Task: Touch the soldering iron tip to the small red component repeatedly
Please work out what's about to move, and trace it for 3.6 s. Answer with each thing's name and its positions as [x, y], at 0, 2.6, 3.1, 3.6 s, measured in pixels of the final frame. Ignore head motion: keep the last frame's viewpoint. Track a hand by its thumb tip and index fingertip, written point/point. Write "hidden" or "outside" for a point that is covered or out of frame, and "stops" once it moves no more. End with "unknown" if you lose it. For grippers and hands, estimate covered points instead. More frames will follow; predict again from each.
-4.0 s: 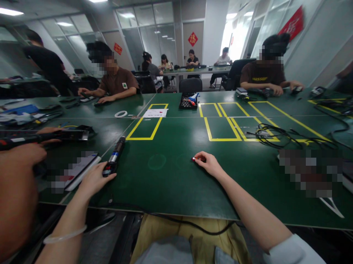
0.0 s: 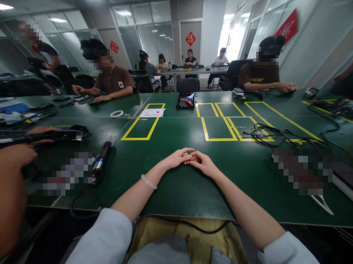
black corded soldering iron with blue label: [100, 162] [114, 160] [178, 148] [185, 147]
left hand: [193, 157]/[196, 151] [123, 175]/[116, 165] [183, 166]/[179, 153] [189, 163]/[185, 152]

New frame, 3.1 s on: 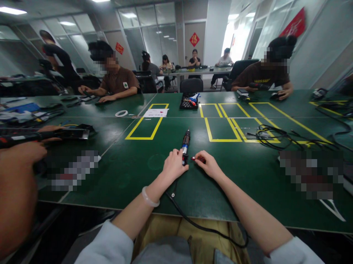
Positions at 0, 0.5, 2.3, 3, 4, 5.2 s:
black corded soldering iron with blue label: [185, 147] [192, 147] [115, 156] [115, 156] [115, 156] [113, 159]
left hand: [188, 166]/[184, 153] [194, 164]/[190, 152] [127, 161]/[125, 161] [194, 153]/[196, 153] [195, 161]/[194, 157] [116, 175]/[109, 165]

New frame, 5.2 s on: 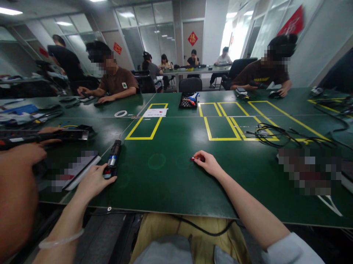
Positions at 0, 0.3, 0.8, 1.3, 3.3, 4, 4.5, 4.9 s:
black corded soldering iron with blue label: [113, 158] [132, 156] [181, 147] [193, 146] [108, 157] stops
left hand: [116, 175]/[109, 165] [135, 171]/[127, 161] [181, 165]/[177, 153] [193, 163]/[190, 151] unknown

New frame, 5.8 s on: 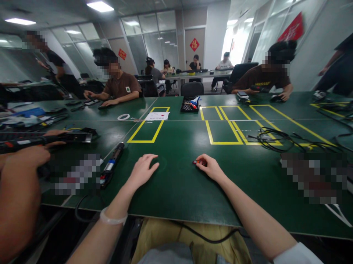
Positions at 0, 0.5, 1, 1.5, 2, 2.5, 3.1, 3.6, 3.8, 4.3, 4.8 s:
black corded soldering iron with blue label: [111, 164] [111, 164] [125, 160] [179, 151] [194, 149] [195, 148] [164, 155] [111, 162] stops
left hand: [157, 164]/[157, 157] [109, 182]/[107, 170] [130, 176]/[123, 167] [182, 168]/[178, 157] [196, 167]/[193, 154] [198, 162]/[193, 150] [165, 169]/[160, 156] [112, 175]/[107, 165] [109, 177]/[103, 170] [152, 159]/[154, 158] [201, 159]/[198, 158]

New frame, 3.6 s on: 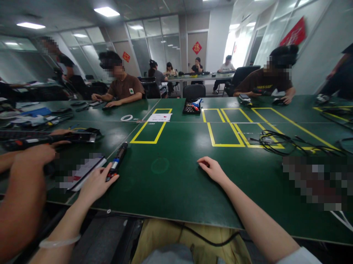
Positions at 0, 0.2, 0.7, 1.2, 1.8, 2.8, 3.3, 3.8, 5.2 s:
black corded soldering iron with blue label: [116, 161] [115, 161] [118, 162] [118, 162] [118, 162] [118, 161] [128, 159] [184, 151] [185, 151]
left hand: [117, 174]/[112, 164] [115, 175]/[109, 169] [156, 159]/[158, 158] [204, 160]/[200, 159] [202, 164]/[199, 160] [117, 176]/[112, 167] [133, 173]/[125, 167] [186, 167]/[182, 156] [186, 164]/[180, 152]

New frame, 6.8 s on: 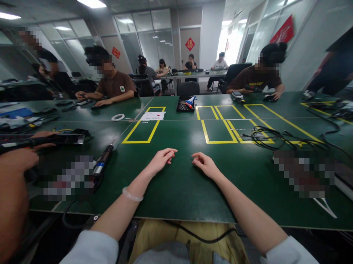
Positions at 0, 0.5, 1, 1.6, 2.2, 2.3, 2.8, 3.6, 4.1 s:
black corded soldering iron with blue label: [101, 165] [101, 165] [101, 165] [101, 165] [101, 165] [101, 165] [102, 166] [177, 149] [190, 148]
left hand: [174, 153]/[177, 153] [194, 157]/[194, 156] [193, 162]/[192, 159] [194, 162]/[192, 160] [163, 163]/[164, 157] [143, 165]/[142, 158] [105, 182]/[99, 175] [183, 165]/[177, 152] [193, 166]/[189, 153]

